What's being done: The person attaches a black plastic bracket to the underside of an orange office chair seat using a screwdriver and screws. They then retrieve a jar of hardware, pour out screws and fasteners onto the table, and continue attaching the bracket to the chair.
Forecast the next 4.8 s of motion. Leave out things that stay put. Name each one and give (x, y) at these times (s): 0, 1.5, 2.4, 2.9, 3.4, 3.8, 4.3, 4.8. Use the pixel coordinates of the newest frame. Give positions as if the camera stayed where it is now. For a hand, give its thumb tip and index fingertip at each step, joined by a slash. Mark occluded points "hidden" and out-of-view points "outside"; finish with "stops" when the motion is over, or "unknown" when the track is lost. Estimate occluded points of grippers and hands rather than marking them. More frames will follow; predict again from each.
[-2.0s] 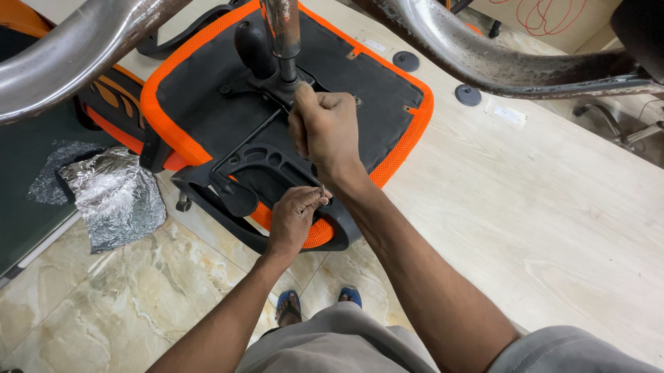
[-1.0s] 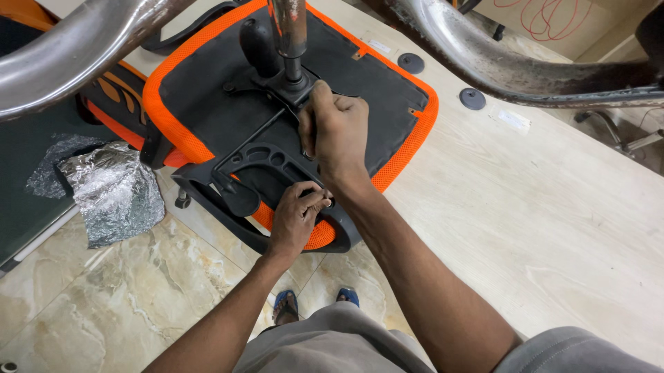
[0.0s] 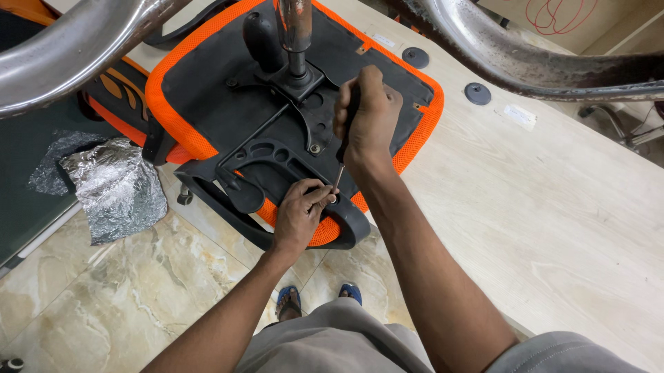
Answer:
black-handled screwdriver: (342, 153) (331, 176) (445, 191) (447, 183) (452, 172) stops
left hand: (336, 199)/(336, 187) (342, 214)/(326, 184) (338, 221)/(328, 193) (315, 229)/(286, 202) (197, 197)/(203, 196) (190, 156)/(220, 162) (200, 153)/(219, 162) (199, 154)/(220, 157)
right hand: (365, 68)/(350, 102) (351, 73)/(328, 114) (491, 223)/(467, 218) (469, 210)/(484, 210) (349, 193)/(379, 181) (320, 210)/(386, 185) stops

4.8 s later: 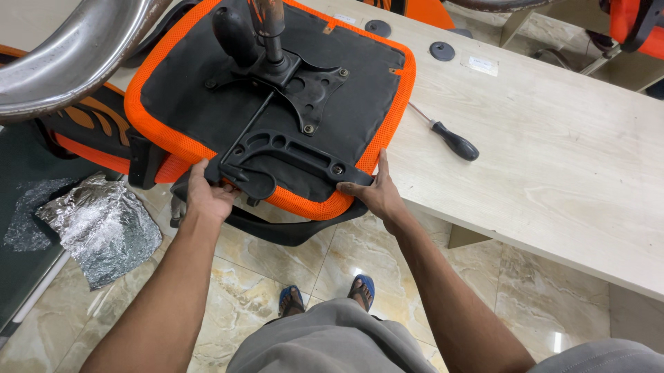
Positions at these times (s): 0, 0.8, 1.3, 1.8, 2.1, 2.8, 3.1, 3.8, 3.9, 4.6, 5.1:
orange office chair seat with metal wheeled base: (275, 87) (277, 84) (278, 86) (275, 85) (275, 84) (282, 87) (289, 86) (288, 86) (287, 82) (304, 98) (288, 91)
left hand: (202, 159)/(221, 161) (203, 151)/(214, 156) (205, 151)/(229, 156) (200, 157)/(233, 159) (200, 158)/(228, 164) (214, 169)/(257, 163) (205, 156)/(248, 155) (286, 193)/(295, 198) (283, 190)/(289, 199) (247, 201)/(248, 222) (251, 196)/(234, 227)
right hand: (338, 188)/(389, 153) (339, 184)/(391, 152) (340, 187)/(392, 153) (339, 182)/(389, 145) (340, 181)/(388, 145) (362, 149)/(353, 170) (355, 156)/(346, 179) (392, 87)/(387, 109) (389, 84)/(382, 103) (390, 104)/(406, 116) (389, 85)/(392, 104)

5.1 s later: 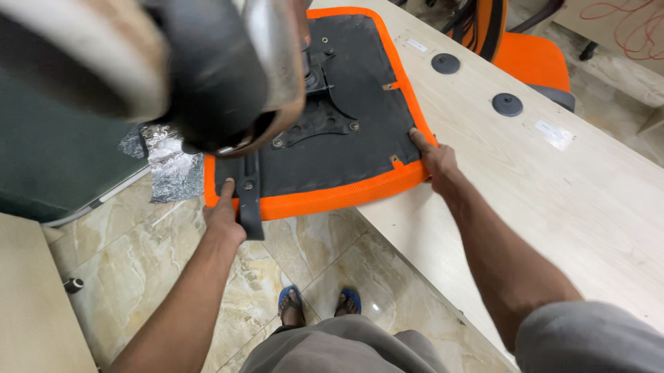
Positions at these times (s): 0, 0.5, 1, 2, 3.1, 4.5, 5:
black-handled screwdriver: (446, 188) (446, 188) (446, 188) (446, 188) (446, 188) (458, 172) (463, 159)
orange office chair seat with metal wheeled base: (311, 104) (298, 118) (285, 122) (276, 123) (326, 107) (328, 118) (310, 115)
left hand: (232, 179)/(218, 199) (208, 165)/(199, 178) (194, 159)/(193, 165) (195, 167)/(199, 164) (301, 180)/(309, 190) (259, 185)/(220, 214) (276, 184)/(242, 213)
right hand: (411, 131)/(417, 152) (405, 184)/(401, 205) (391, 203)/(389, 222) (384, 194)/(378, 216) (431, 147)/(431, 162) (440, 199)/(451, 182) (436, 185)/(456, 164)

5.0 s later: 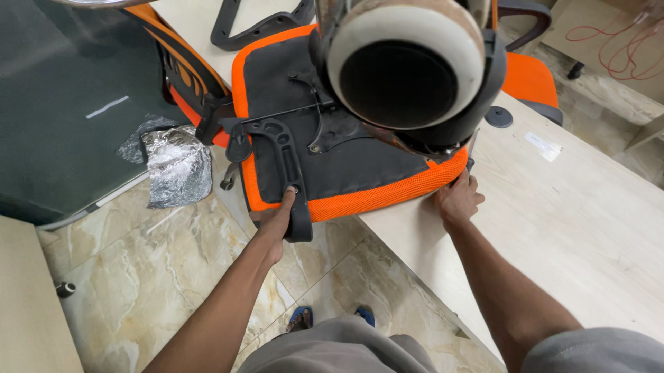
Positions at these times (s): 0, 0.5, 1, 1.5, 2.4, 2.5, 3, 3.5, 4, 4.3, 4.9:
black-handled screwdriver: (470, 163) (460, 147) stops
orange office chair seat with metal wheeled base: (337, 119) (337, 107) (345, 86) stops
clear plastic jar of hardware: hidden hidden hidden outside outside outside outside outside (151, 270) (257, 246) (388, 235)
left hand: (294, 187)/(257, 217) (259, 204)/(258, 203) (96, 318)/(101, 314) outside unknown
right hand: (443, 188)/(462, 169) (403, 192)/(424, 166) (189, 278)/(164, 257) outside outside outside outside outside (117, 306)/(153, 239) (238, 284)/(275, 213) (441, 165)/(419, 161)

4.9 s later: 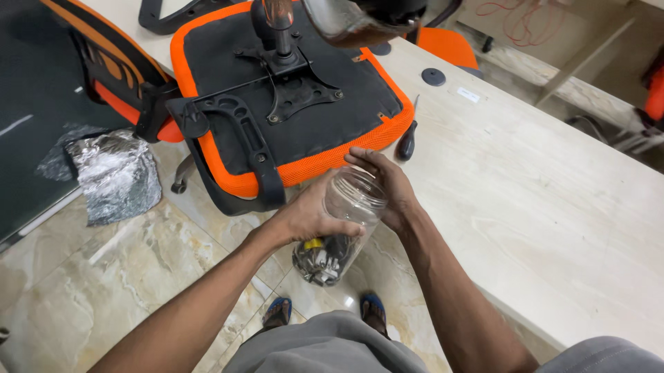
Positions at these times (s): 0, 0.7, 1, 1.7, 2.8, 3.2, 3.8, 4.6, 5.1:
clear plastic jar of hardware: (338, 228) (378, 223) (380, 215) (392, 197) (383, 168) (379, 166) (391, 171) (389, 187) (399, 179)
handful of screws with yellow and black fittings: hidden hidden hidden (419, 164) (421, 167) (418, 159) (431, 182) stops
left hand: (357, 233)/(348, 170) (431, 187)/(393, 198) (435, 173)/(391, 194) (433, 179)/(402, 164) (415, 157)/(370, 123) (414, 160)/(361, 122) (425, 189)/(375, 139) (439, 166)/(399, 167) (438, 175)/(416, 148)
right hand: (371, 151)/(352, 151) (408, 171)/(391, 175) (412, 166)/(395, 168) (417, 152)/(409, 147) (424, 158)/(426, 137) (410, 185)/(402, 175) (426, 137)/(401, 142) (415, 153)/(397, 157) (420, 144)/(407, 146)

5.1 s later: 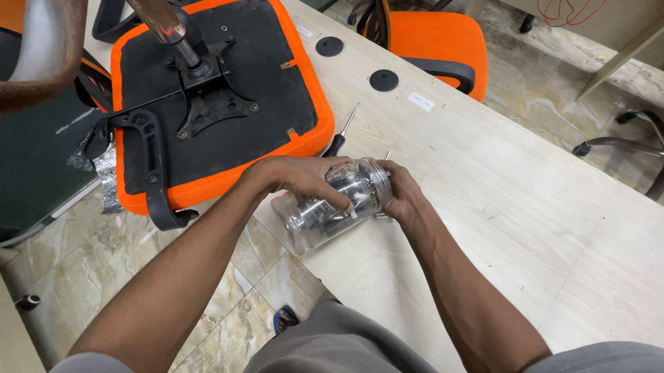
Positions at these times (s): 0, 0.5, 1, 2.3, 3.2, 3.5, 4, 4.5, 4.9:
clear plastic jar of hardware: (332, 205) (334, 216) (339, 213) (308, 198) (322, 219) (321, 219) (322, 212) (322, 206) (313, 185)
handful of small white and black fittings: hidden (387, 167) (391, 162) hidden (409, 197) (409, 197) hidden hidden hidden
left hand: (344, 212)/(355, 172) (341, 226)/(339, 172) (348, 225)/(336, 163) (321, 226)/(293, 156) (340, 183)/(335, 203) (338, 187)/(336, 199) (325, 206)/(325, 162) (328, 221)/(324, 153) (324, 207)/(297, 135)
right hand: (381, 162)/(365, 164) (393, 157)/(386, 150) (392, 162)/(389, 146) (300, 178)/(293, 173) (362, 175)/(344, 177) (365, 174)/(345, 175) (385, 152)/(375, 150) (396, 145)/(388, 145) (391, 144)/(389, 142)

